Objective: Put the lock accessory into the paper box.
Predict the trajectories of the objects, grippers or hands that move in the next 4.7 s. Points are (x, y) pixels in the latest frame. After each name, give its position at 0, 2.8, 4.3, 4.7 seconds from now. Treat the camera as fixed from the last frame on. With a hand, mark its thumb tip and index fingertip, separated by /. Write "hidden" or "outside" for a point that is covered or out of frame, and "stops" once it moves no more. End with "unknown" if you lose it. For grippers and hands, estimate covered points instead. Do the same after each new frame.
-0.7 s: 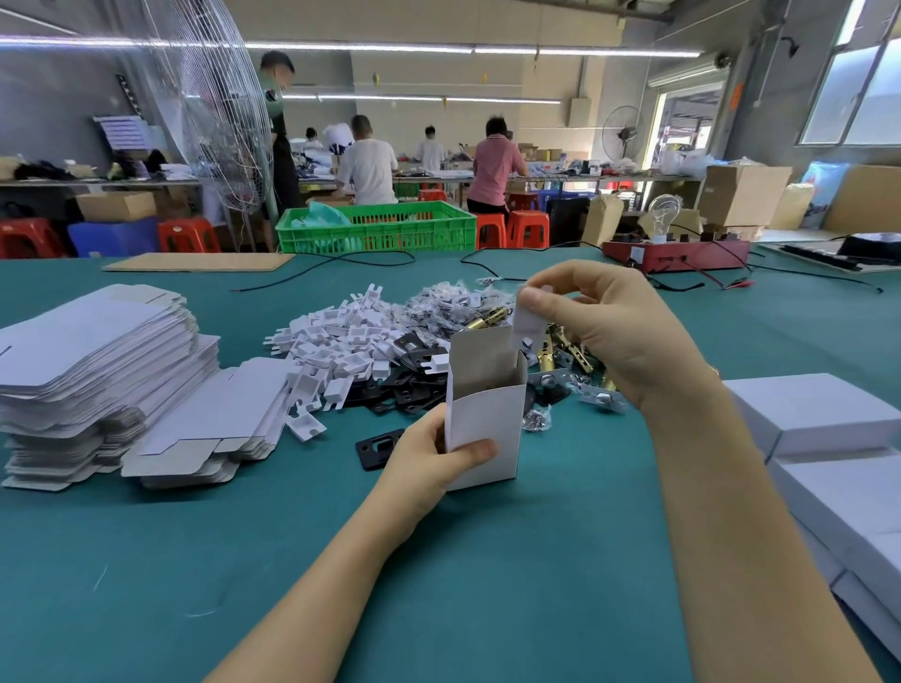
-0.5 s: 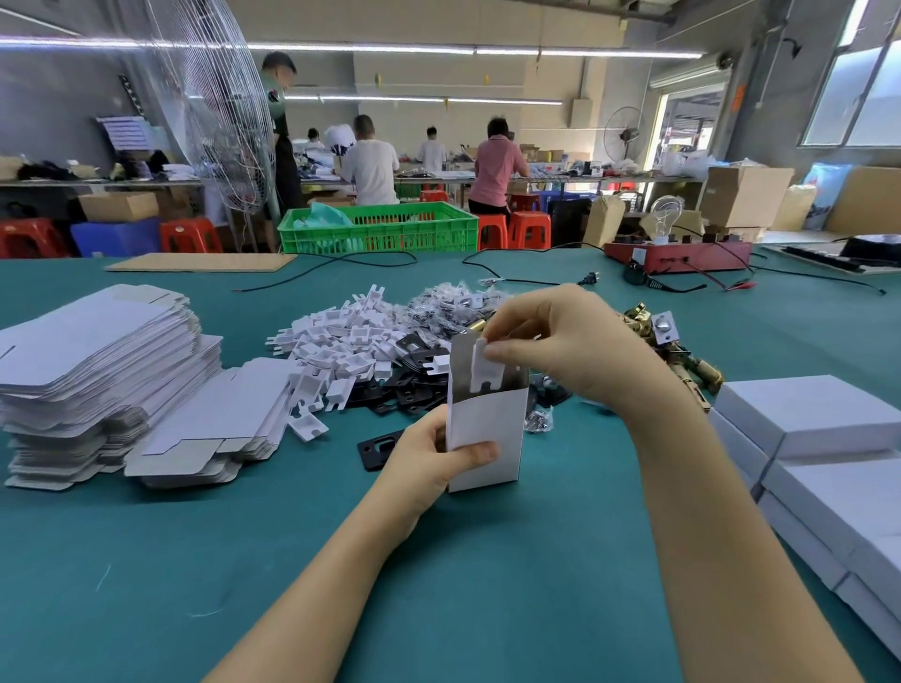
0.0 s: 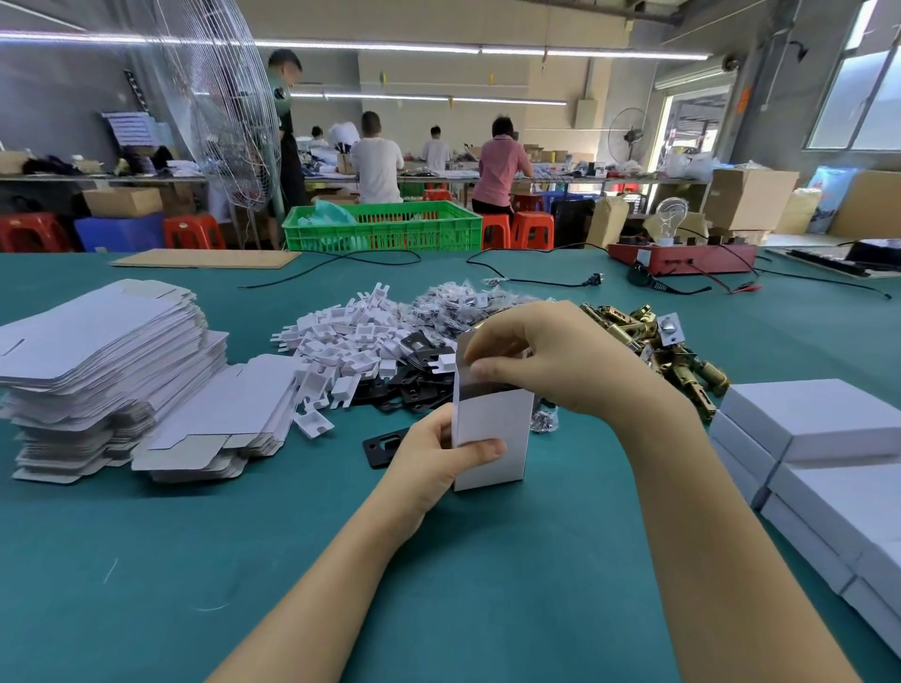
white paper box: (493, 425) (503, 428) (504, 424) (442, 393)
left hand: (503, 446)/(498, 410) (519, 454)/(506, 413) (514, 455)/(510, 414) (469, 413)/(455, 392)
right hand: (469, 365)/(462, 364) (447, 306)/(428, 292) (574, 319)/(567, 327) (586, 343)/(585, 358)

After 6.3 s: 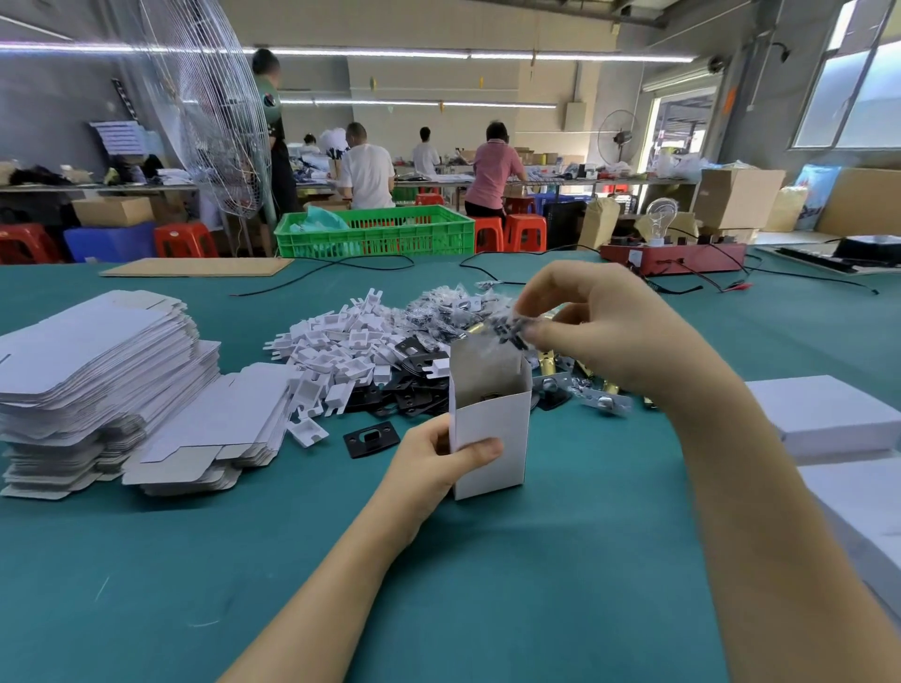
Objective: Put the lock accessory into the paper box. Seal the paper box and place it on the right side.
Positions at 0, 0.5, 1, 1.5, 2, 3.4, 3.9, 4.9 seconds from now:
white paper box: (491, 427) (488, 431) (488, 434) (488, 435) (495, 429) (503, 443) stops
small clear bag of screws: (508, 330) (469, 385) hidden hidden hidden hidden hidden hidden
left hand: (504, 444)/(504, 415) (504, 443)/(504, 416) (503, 444)/(503, 424) (504, 431)/(499, 431) (466, 384)/(508, 389) (471, 391)/(500, 372) (496, 404)/(500, 392) (489, 387)/(494, 376)
right hand: (518, 328)/(516, 318) (481, 364)/(464, 363) (480, 377)/(464, 374) (498, 399)/(472, 412) (548, 340)/(519, 368) (535, 380)/(519, 373) (541, 392)/(515, 388) (536, 393)/(525, 381)

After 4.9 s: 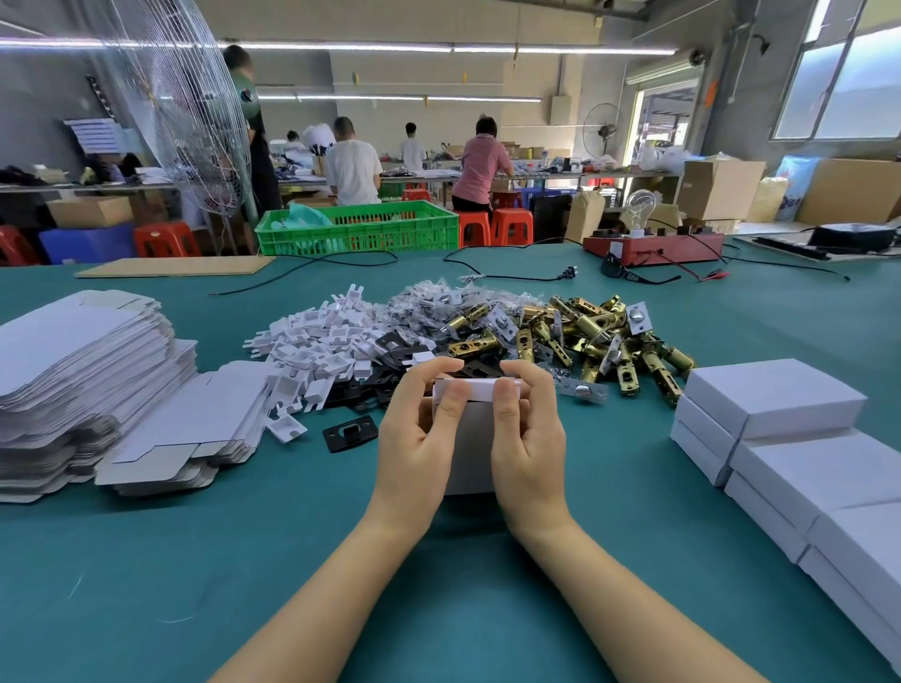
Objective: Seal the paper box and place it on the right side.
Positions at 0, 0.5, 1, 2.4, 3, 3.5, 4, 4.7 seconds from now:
left hand: (460, 377)/(465, 366) (462, 386)/(476, 377) (461, 389)/(477, 381) (446, 389)/(466, 376) (452, 395)/(469, 383) (448, 385)/(474, 375) (444, 388)/(463, 366) (453, 396)/(470, 377)
right hand: (505, 381)/(496, 370) (503, 375)/(491, 376) (503, 378)/(496, 382) (483, 388)/(486, 375) (491, 392)/(492, 382) (486, 383)/(483, 380) (481, 383)/(474, 371) (490, 393)/(476, 378)

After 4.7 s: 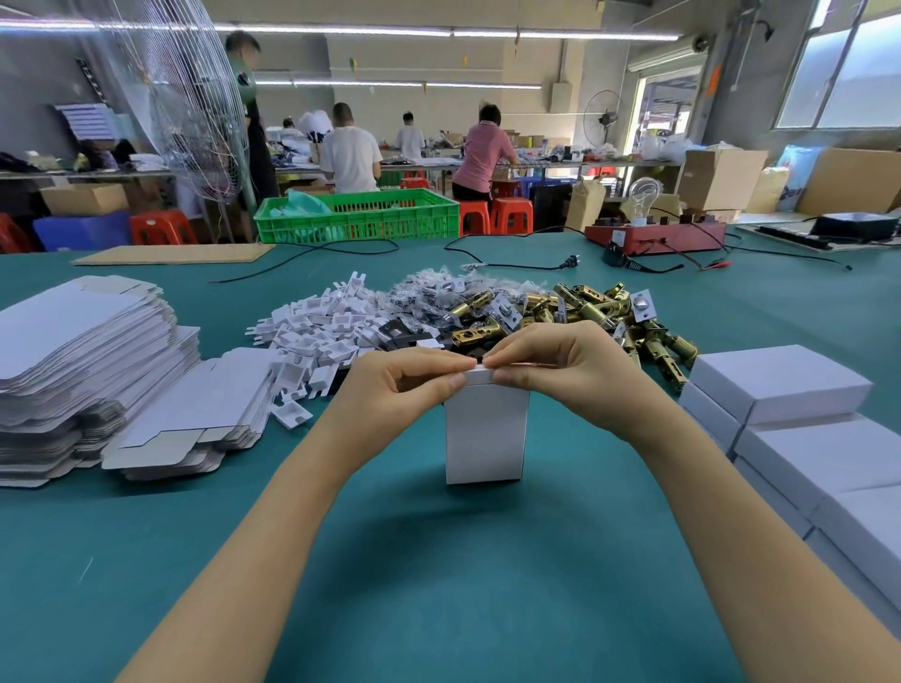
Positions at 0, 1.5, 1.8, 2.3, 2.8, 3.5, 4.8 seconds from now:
left hand: (460, 381)/(478, 361) (483, 363)/(501, 359) (481, 364)/(496, 359) (506, 369)/(493, 366) (492, 371)/(496, 367) (491, 390)/(498, 374) (434, 382)/(444, 387)
right hand: (498, 378)/(484, 362) (520, 369)/(504, 348) (512, 365)/(502, 351) (514, 366)/(501, 358) (522, 371)/(504, 359) (513, 385)/(507, 376) (479, 451)/(476, 349)

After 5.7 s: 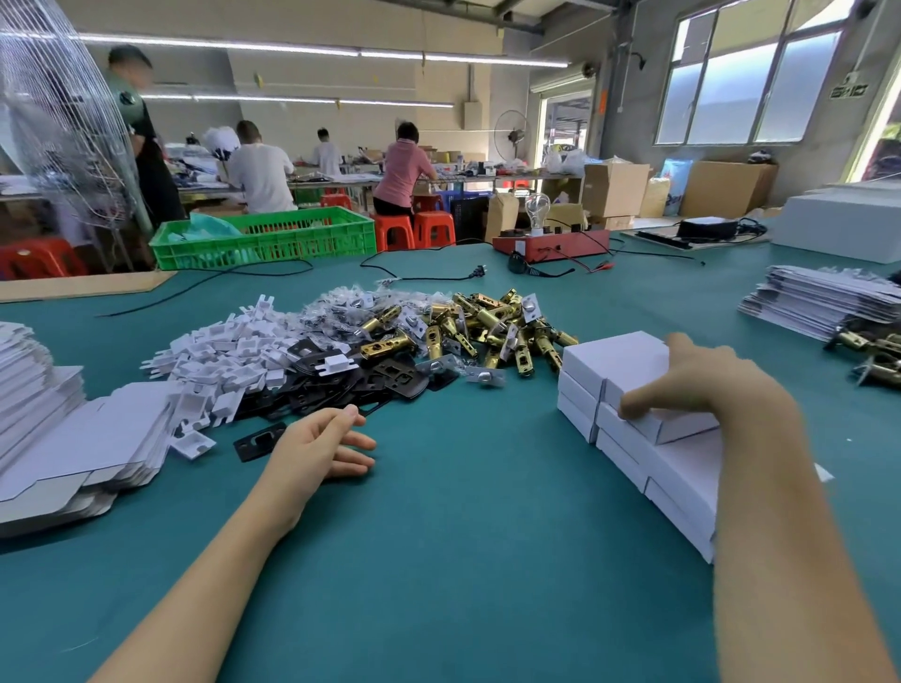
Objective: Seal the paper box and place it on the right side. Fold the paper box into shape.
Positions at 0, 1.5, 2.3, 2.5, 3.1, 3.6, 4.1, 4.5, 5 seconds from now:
brass door latch: hidden hidden (503, 353) (503, 355) (389, 428) (402, 428) (422, 406) stops
white foldable paper box blank: (82, 451) (82, 451) (82, 451) (82, 451) (82, 451) (82, 451) (82, 451) (78, 440) (270, 336)
left hand: (354, 406)/(367, 426) (310, 402)/(325, 403) (168, 455)/(159, 455) (180, 448)/(171, 446) (209, 435)/(200, 426) (253, 425)/(251, 409) (216, 425)/(223, 415) (135, 460)/(117, 455) (237, 371)/(242, 380)
right hand: (621, 410)/(665, 352) (474, 403)/(467, 420) (493, 388)/(492, 371) (492, 386)/(492, 374) (392, 426)/(392, 419) (420, 422)/(411, 402) (430, 412)/(445, 407) (426, 418)/(440, 408) (429, 390)/(435, 388)

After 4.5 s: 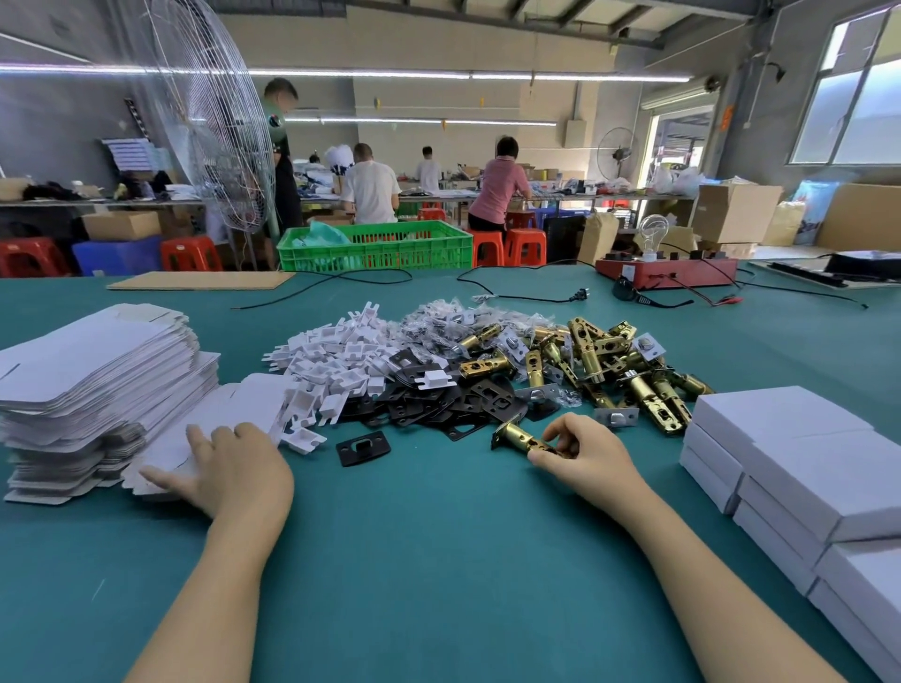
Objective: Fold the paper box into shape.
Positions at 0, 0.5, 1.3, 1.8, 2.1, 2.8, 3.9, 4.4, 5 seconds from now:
brass door latch: (527, 442) (531, 446) (545, 454) (558, 461) (558, 461) (558, 461) (558, 461) (558, 461) hidden
white foldable paper box blank: (214, 424) (390, 350) (480, 431) (465, 424) (457, 407) (506, 419) (504, 420) (520, 406) (534, 433)
left hand: (255, 449)/(241, 441) (355, 380)/(357, 389) (458, 447)/(459, 431) (446, 421)/(460, 424) (444, 428)/(446, 403) (474, 421)/(470, 420) (512, 452)/(449, 386) (516, 437)/(484, 409) (531, 424)/(520, 416)
right hand: (528, 452)/(544, 443) (536, 422)/(541, 421) (507, 431)/(535, 397) (489, 478)/(474, 423) (443, 497)/(470, 428) (516, 438)/(538, 425) (503, 422)/(521, 443) (515, 420)/(513, 415) (564, 396)/(552, 417)

